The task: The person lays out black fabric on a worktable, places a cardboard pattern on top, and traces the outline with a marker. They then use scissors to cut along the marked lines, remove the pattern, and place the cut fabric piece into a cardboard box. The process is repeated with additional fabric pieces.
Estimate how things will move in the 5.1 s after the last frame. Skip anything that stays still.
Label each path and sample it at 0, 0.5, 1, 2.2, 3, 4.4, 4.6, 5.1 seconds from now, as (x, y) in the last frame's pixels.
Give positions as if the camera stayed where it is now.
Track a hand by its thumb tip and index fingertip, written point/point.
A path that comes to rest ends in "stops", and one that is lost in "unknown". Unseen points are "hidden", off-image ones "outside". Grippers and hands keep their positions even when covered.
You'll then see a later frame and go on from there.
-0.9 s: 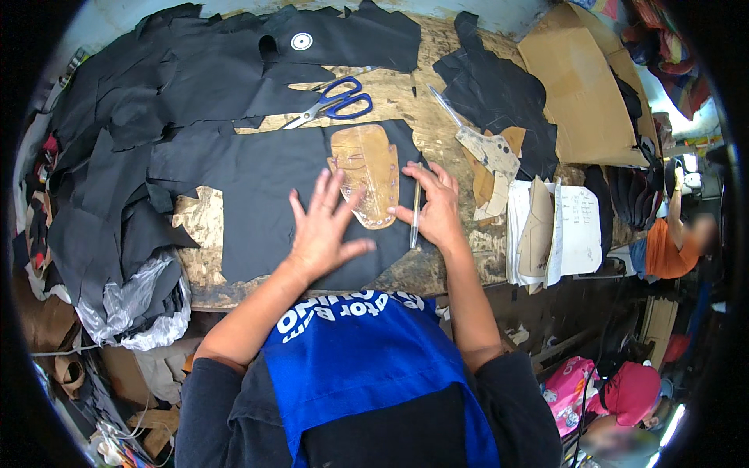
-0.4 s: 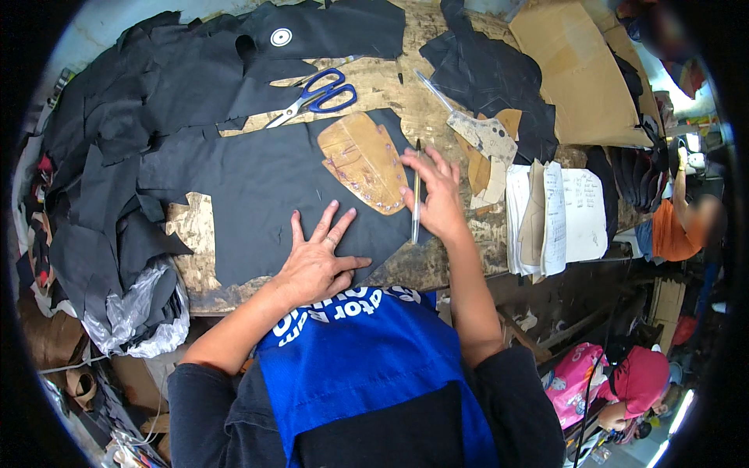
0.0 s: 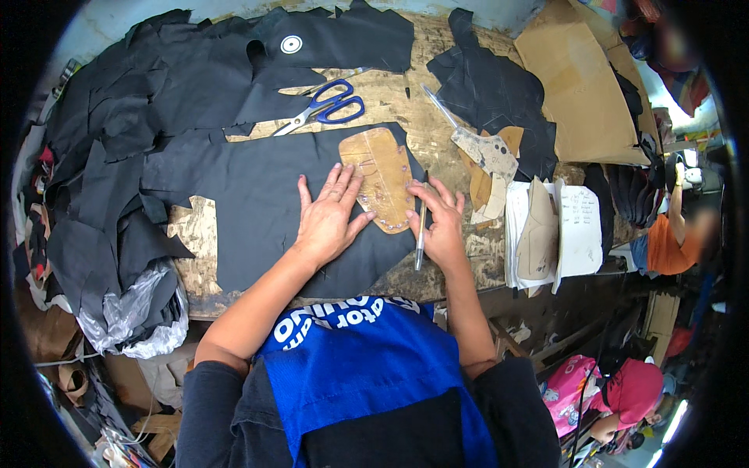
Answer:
tan cardboard shoe pattern: (378, 178) (380, 176) (379, 175) (382, 174) (349, 174) (389, 168) (389, 168) (386, 173)
silver marking pen: (421, 225) (423, 223) (425, 229) (490, 209) (450, 240) hidden (437, 171) (385, 137)
blue-handled scissors: (317, 110) (317, 110) (317, 110) (317, 110) (321, 109) (344, 90) stops
left hand: (371, 216)/(358, 178) (375, 215)/(358, 179) (380, 217)/(376, 189) (394, 209)/(417, 180) (344, 169)/(328, 128) (411, 208)/(407, 185) (417, 216)/(410, 188) (414, 216)/(411, 192)
right hand: (409, 213)/(410, 190) (412, 209)/(410, 188) (415, 212)/(413, 190) (472, 192)/(463, 183) (424, 209)/(436, 193) (438, 180)/(436, 170) (402, 173)/(396, 166) (361, 160)/(367, 160)

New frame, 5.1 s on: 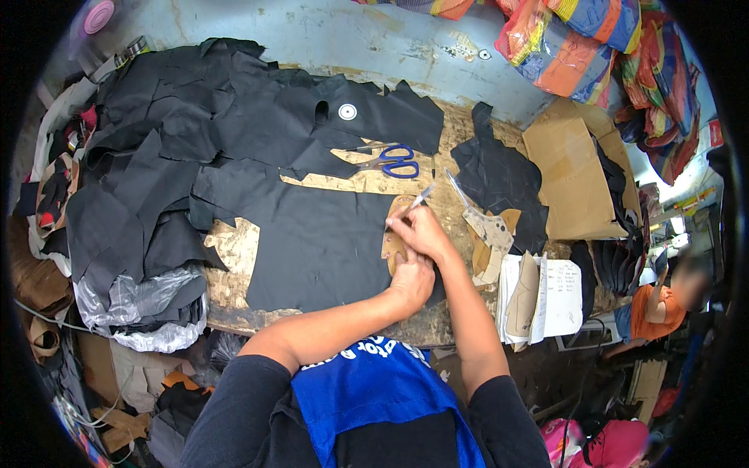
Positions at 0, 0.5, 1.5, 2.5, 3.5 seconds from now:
silver marking pen: (411, 207) (449, 188) (464, 259) (421, 261) (463, 264)
left hand: (423, 277)/(423, 256) (410, 253)/(418, 225) (412, 257)/(420, 228) (402, 236)/(417, 225) (399, 256)/(416, 224)
right hand: (389, 223)/(393, 224) (422, 188)/(423, 194) (444, 252)/(444, 255) (392, 257)/(395, 257) (436, 270)/(441, 278)

